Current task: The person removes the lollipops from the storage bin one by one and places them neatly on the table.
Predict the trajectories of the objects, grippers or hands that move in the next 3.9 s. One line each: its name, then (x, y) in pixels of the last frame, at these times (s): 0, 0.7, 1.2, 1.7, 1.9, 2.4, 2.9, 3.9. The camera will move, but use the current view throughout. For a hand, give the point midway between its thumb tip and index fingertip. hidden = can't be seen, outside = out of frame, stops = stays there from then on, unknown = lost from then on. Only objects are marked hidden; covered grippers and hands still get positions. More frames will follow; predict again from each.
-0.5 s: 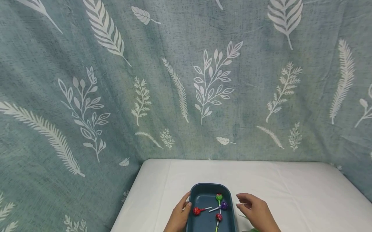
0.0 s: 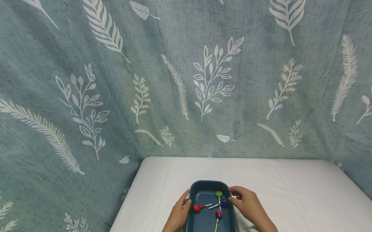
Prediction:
green lollipop: (219, 195) (219, 195) (219, 195) (216, 196) (215, 196) (212, 196) (209, 199) (209, 193)
right hand: (232, 191) (222, 188) (219, 189) (221, 193) (221, 194) (217, 193) (214, 193) (212, 188)

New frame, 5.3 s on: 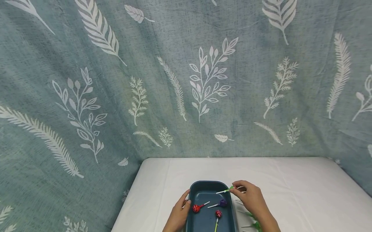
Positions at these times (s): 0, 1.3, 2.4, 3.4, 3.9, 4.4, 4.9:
green lollipop: (231, 188) (269, 198) (272, 204) stops
right hand: (233, 184) (270, 194) (276, 200) (261, 188) (245, 186) (228, 184) (218, 186)

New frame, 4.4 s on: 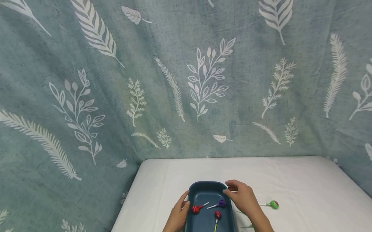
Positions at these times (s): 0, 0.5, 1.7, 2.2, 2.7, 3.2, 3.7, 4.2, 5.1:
purple lollipop: hidden hidden (210, 208) (207, 207) (206, 205) (209, 199) (215, 193) (226, 189) (242, 188)
right hand: (227, 185) (217, 187) (214, 195) (214, 200) (211, 200) (213, 195) (217, 190) (227, 184) (243, 183)

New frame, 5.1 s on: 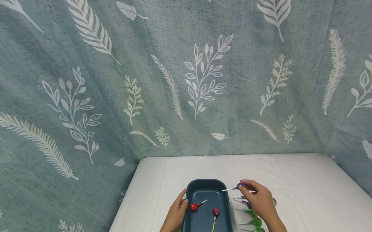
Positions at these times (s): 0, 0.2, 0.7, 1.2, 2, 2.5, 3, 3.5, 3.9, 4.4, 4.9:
purple lollipop: (239, 186) (244, 187) (256, 190) (270, 200) (274, 209) (273, 210) stops
right hand: (241, 181) (245, 181) (256, 185) (270, 194) (275, 204) (275, 206) (277, 202) (267, 193) (256, 190) (241, 185) (226, 183)

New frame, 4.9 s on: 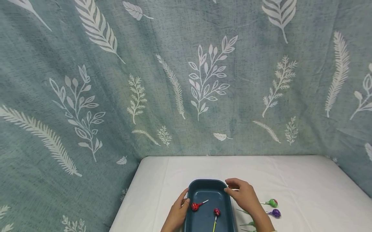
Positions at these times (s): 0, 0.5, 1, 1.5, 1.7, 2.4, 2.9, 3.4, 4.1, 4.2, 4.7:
red lollipop with yellow stick: (217, 213) (217, 213) (217, 213) (213, 217) (210, 215) (210, 206) (214, 199) (224, 195) (244, 195) (246, 195) (257, 197)
right hand: (227, 183) (218, 189) (216, 199) (216, 207) (216, 208) (213, 202) (216, 196) (225, 192) (244, 191) (245, 191) (256, 192)

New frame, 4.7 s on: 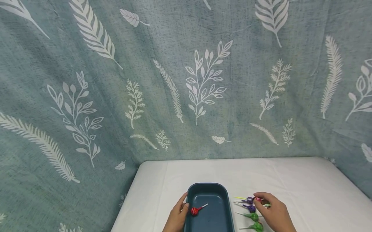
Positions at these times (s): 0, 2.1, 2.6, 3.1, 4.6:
red lollipop with yellow stick: (256, 200) hidden hidden (279, 227) hidden

